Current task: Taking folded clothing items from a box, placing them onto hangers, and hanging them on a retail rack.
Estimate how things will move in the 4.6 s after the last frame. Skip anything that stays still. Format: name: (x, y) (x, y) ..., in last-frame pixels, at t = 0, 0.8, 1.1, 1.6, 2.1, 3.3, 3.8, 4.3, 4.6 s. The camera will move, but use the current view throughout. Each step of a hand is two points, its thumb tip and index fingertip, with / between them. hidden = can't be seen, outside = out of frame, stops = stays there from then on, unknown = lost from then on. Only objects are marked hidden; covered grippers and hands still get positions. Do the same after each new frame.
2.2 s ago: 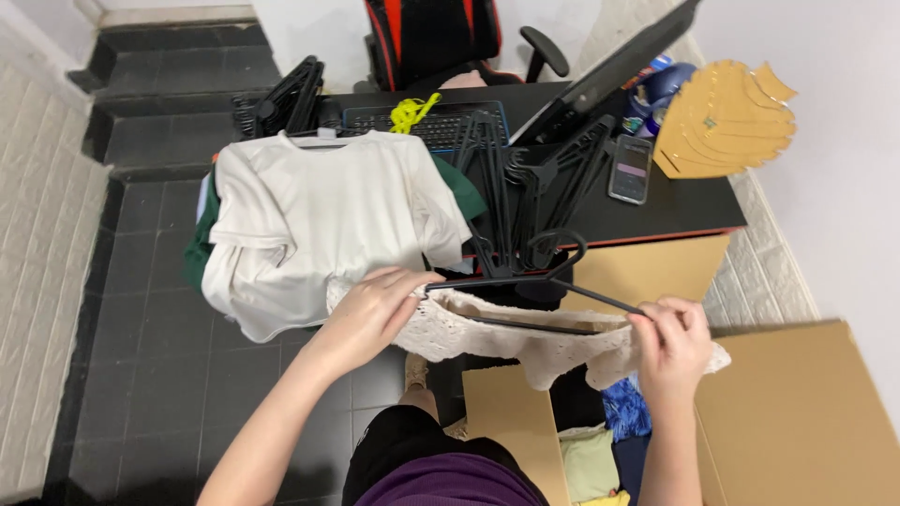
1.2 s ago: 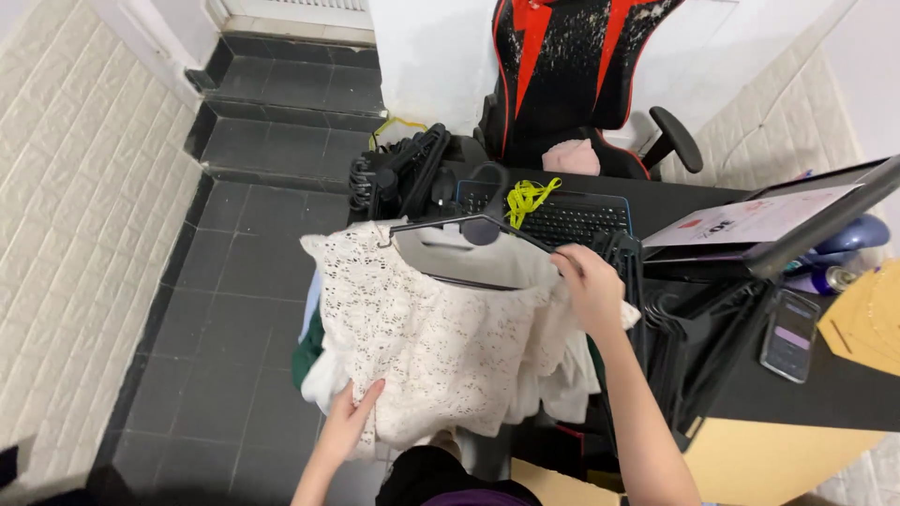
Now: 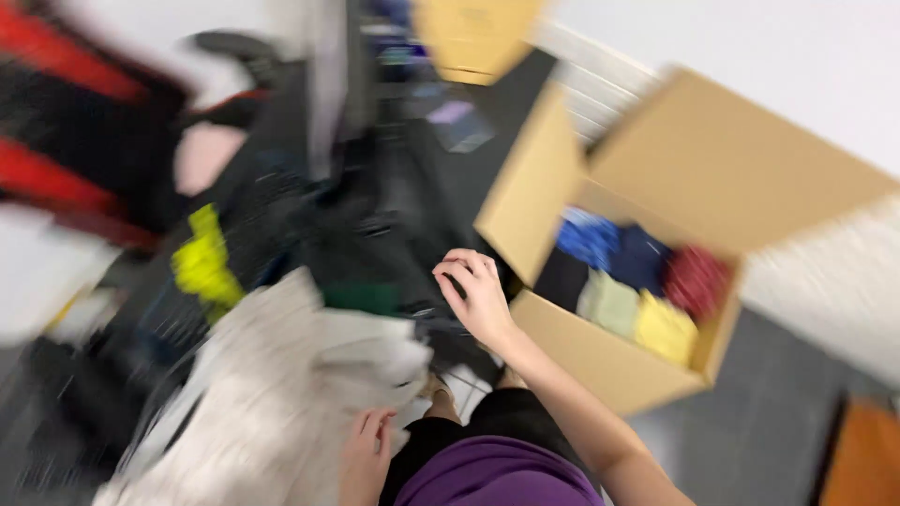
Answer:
yellow printed T-shirt: (664, 329) (664, 329) (664, 329) (670, 328) (691, 325) (747, 204) (743, 220) (796, 214) (845, 257)
right hand: (439, 278)/(437, 275) (641, 347)/(639, 345) (641, 349)/(644, 341) (631, 348)/(639, 336) (645, 332)/(644, 338) (702, 206)/(709, 183) (792, 183)/(784, 172) (873, 97)/(865, 107) (801, 139)/(768, 143)

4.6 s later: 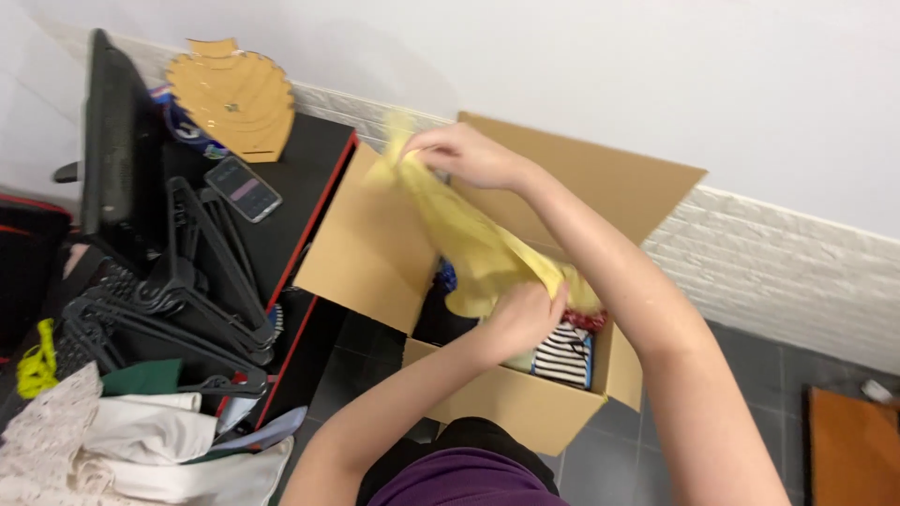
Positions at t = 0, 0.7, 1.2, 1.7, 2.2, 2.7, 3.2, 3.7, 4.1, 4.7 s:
yellow printed T-shirt: (478, 246) (434, 274) (349, 364) (250, 459) (183, 502) (153, 499) outside outside outside outside
black plastic hanger: hidden hidden hidden hidden (211, 260) (219, 262) (331, 294) (261, 389) (205, 461) outside
left hand: (562, 288)/(545, 320) (378, 288)/(377, 262) (240, 446)/(259, 421) outside/(233, 481) outside/(200, 480) outside/(165, 482) outside outside/(118, 492) (159, 502)/(162, 466) outside
right hand: (424, 156)/(404, 164) (526, 110)/(525, 120) (405, 262)/(403, 259) (281, 314)/(291, 309) (235, 320)/(235, 305) (246, 293)/(249, 280) (378, 266)/(369, 260) (313, 332)/(301, 339) (287, 382)/(275, 371) (234, 502)/(259, 489)

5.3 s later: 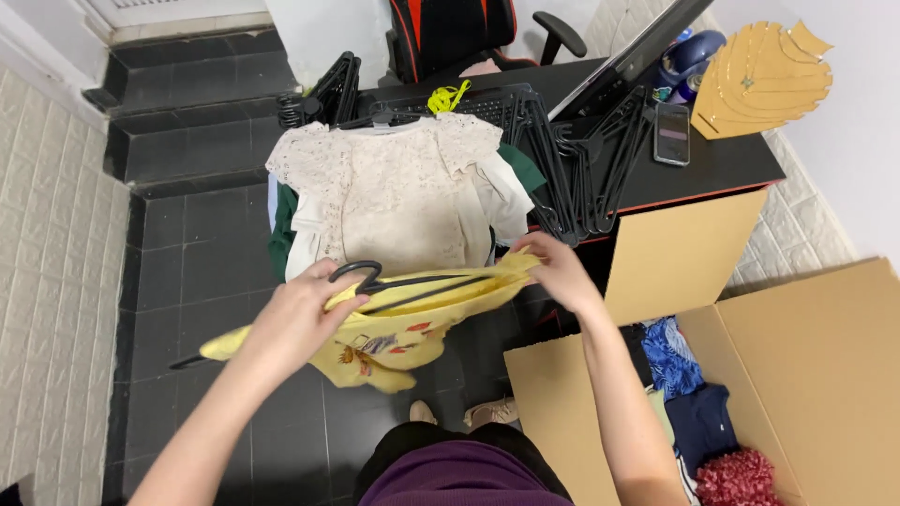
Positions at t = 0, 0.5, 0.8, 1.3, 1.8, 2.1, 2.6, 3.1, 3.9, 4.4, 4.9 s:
cream lace top on hanger: (387, 194) (387, 194) (387, 194) (387, 194) (387, 194) (387, 194) (387, 194) (387, 194) (387, 194) (387, 194) (497, 125)
yellow printed T-shirt: (387, 323) (374, 326) (377, 343) (400, 346) (391, 349) (416, 352) (438, 357) (411, 261) (382, 194) (390, 210) (383, 186)
black plastic hanger: (368, 298) (353, 302) (367, 310) (421, 293) (419, 302) (448, 314) (459, 328) (485, 181) (390, 140) (391, 145) (382, 133)
left hand: (358, 305)/(370, 288) (347, 320)/(350, 301) (361, 321)/(362, 300) (304, 310)/(308, 312) (307, 319)/(307, 321) (301, 325)/(314, 319) (330, 364)/(322, 316) (361, 338)/(367, 333) (299, 225)/(299, 226) (307, 190)/(307, 185) (365, 128)/(365, 126)
right hand: (530, 275)/(511, 246) (508, 269)/(500, 240) (447, 324)/(430, 284) (502, 305)/(497, 295) (506, 326)/(510, 302) (511, 317)/(506, 310) (532, 334)/(525, 333) (541, 166)/(538, 165) (404, 121)/(412, 122) (400, 135)/(410, 149) (410, 127)/(404, 118)

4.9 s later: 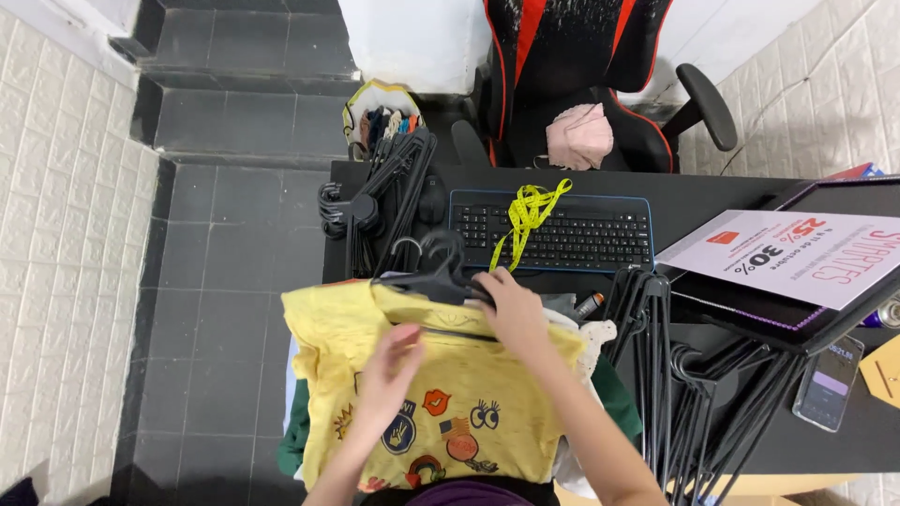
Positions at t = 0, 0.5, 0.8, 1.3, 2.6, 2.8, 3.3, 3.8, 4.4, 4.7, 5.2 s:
cream lace top on hanger: (598, 337) (588, 411) (582, 427) (574, 436) hidden hidden hidden hidden outside outside outside
yellow printed T-shirt: (429, 394) (364, 436) (361, 443) (367, 442) (327, 492) outside outside outside outside outside outside
light blue polo shirt on hanger: (292, 379) (292, 379) (292, 379) (447, 314) (435, 377) (449, 459) outside outside outside outside outside
orange patterned top on hanger: hidden (483, 360) (458, 360) (462, 359) outside outside outside outside outside outside outside
dark green shirt on hanger: (616, 396) (434, 354) (417, 351) (421, 358) (285, 465) (266, 497) outside hidden hidden hidden outside
white T-shirt on hanger: outside (586, 459) (577, 473) (579, 470) outside outside outside outside outside outside outside
left hand: (422, 350)/(422, 325) (446, 380)/(446, 369) (438, 382)/(453, 387) (433, 387)/(440, 393) (424, 461)/(428, 437) outside outside outside outside outside outside
right hand: (481, 302)/(476, 283) (455, 416)/(449, 380) (442, 428)/(441, 401) (448, 296)/(445, 285) (403, 497)/(418, 447) outside outside outside outside outside outside

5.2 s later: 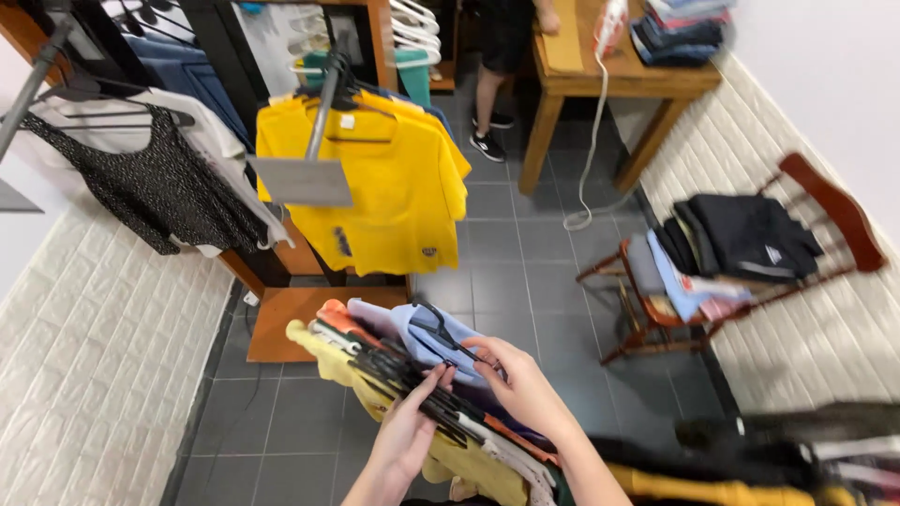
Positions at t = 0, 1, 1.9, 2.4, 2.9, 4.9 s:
cream lace top on hanger: (527, 471) (473, 251) (503, 185) (512, 182) (515, 194) hidden
yellow printed T-shirt: (415, 429) (363, 274) (424, 248) (444, 252) (454, 261) hidden
light blue polo shirt on hanger: (443, 349) (409, 201) (371, 197) (351, 177) stops
orange patterned top on hanger: (352, 323) (351, 299) (409, 286) (406, 279) (407, 251) (175, 211)
dark green shirt on hanger: (380, 358) (370, 256) (430, 221) (427, 229) (448, 240) hidden
white T-shirt on hanger: (337, 339) (407, 258) (450, 214) (463, 215) (469, 231) hidden
left hand: (434, 373)/(438, 365) (365, 243)/(364, 246) (412, 215)/(403, 220) (429, 217)/(421, 223) (437, 242)/(436, 242) unknown
right hand: (476, 362)/(459, 346) (414, 124)/(397, 119) (391, 121)/(377, 112) (435, 193)/(437, 200) (427, 151)/(437, 159) (122, 135)/(109, 128)

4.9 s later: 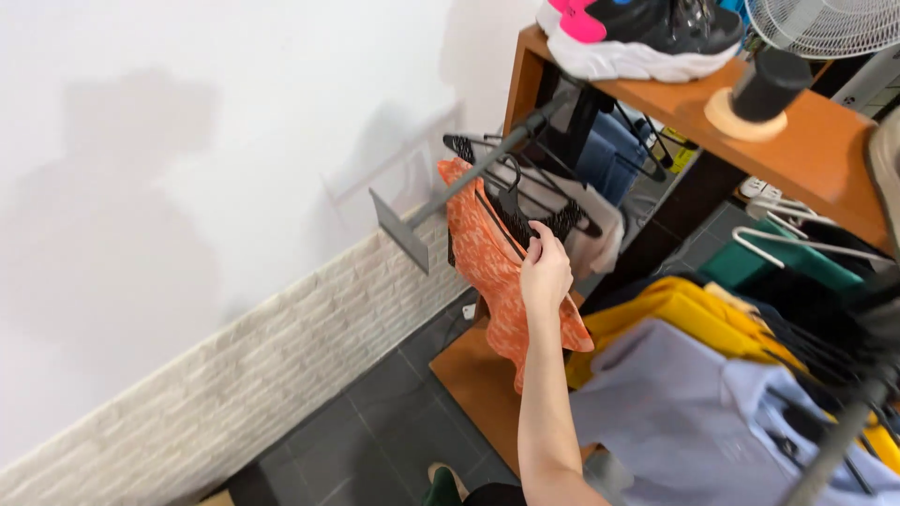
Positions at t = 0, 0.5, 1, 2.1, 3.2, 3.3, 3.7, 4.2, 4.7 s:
cream lace top on hanger: hidden hidden (437, 466) outside outside outside outside outside outside
yellow printed T-shirt: hidden hidden (160, 423) outside outside outside outside outside outside
orange patterned top on hanger: (499, 274) (504, 243) (500, 243) (516, 247) stops
dark green shirt on hanger: hidden hidden (324, 412) outside outside outside outside outside outside
white T-shirt on hanger: hidden hidden (377, 455) outside outside outside outside outside outside
right hand: (537, 241)/(532, 226) (541, 197)/(535, 186) (529, 212)/(525, 203) (488, 495)/(480, 482) outside outside (884, 504)/(865, 482) outside outside

